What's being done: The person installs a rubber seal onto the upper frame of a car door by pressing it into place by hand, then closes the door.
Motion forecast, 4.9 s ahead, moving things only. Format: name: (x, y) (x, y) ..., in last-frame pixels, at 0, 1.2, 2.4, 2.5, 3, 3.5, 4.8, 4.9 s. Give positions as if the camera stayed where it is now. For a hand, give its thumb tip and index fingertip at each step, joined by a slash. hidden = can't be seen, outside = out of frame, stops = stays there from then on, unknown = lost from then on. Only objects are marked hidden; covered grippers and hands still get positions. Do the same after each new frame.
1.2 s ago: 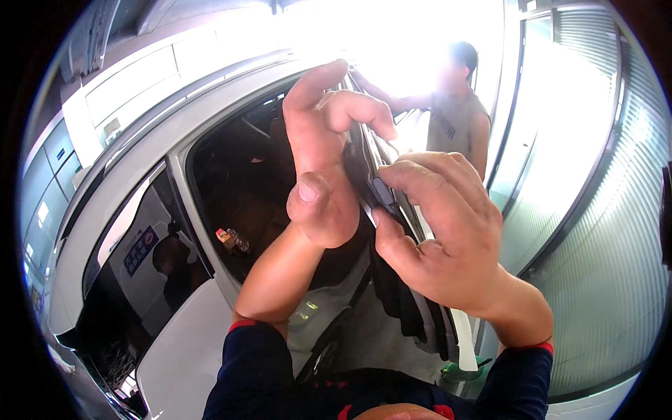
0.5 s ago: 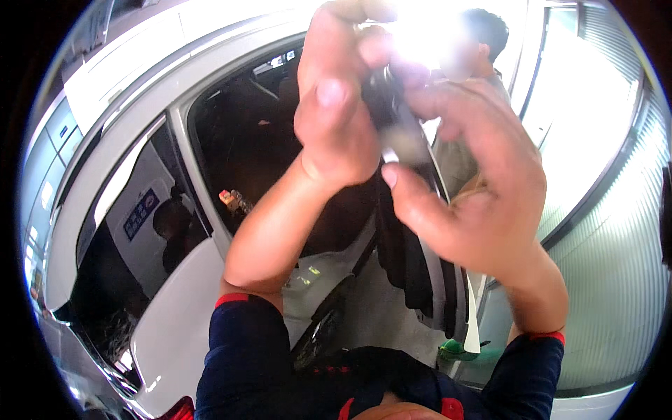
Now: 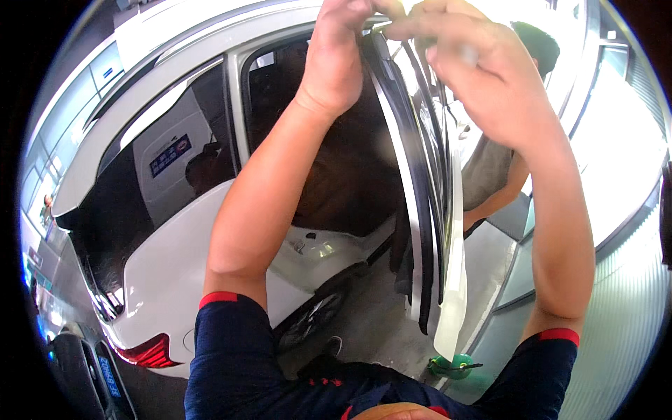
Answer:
white rear car door with tinted window: (436, 199) (420, 200) (343, 163) (342, 166) (336, 184) stops
small dark plastic piece: hidden hidden (490, 230) (488, 221) (475, 173) (468, 153) hidden hidden
left hand: outside (422, 255)/(431, 216) (303, 221)/(306, 207) (311, 222)/(315, 209) (370, 199)/(375, 193) (415, 169)/(418, 165) (458, 138)/(457, 136) (457, 129)/(457, 128)
right hand: (443, 62)/(399, 32) (440, 75)/(411, 36) (477, 225)/(474, 209) (474, 217)/(470, 203) (471, 165)/(466, 157) (465, 154)/(467, 156) (470, 138)/(471, 144) (473, 138)/(473, 145)

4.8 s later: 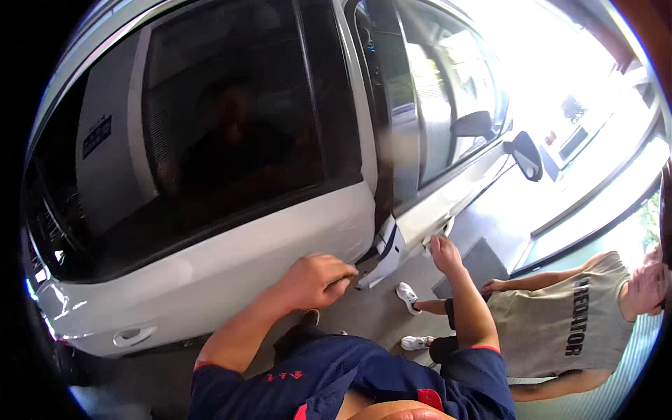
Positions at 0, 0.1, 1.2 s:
white front car door with side mirror: (446, 181) (454, 177) (489, 141)
left hand: (343, 283)/(351, 276) (347, 269)/(356, 260) (415, 199)/(420, 187)
right hand: (437, 235)/(437, 241) (440, 237)/(440, 244) (443, 263)/(445, 250)

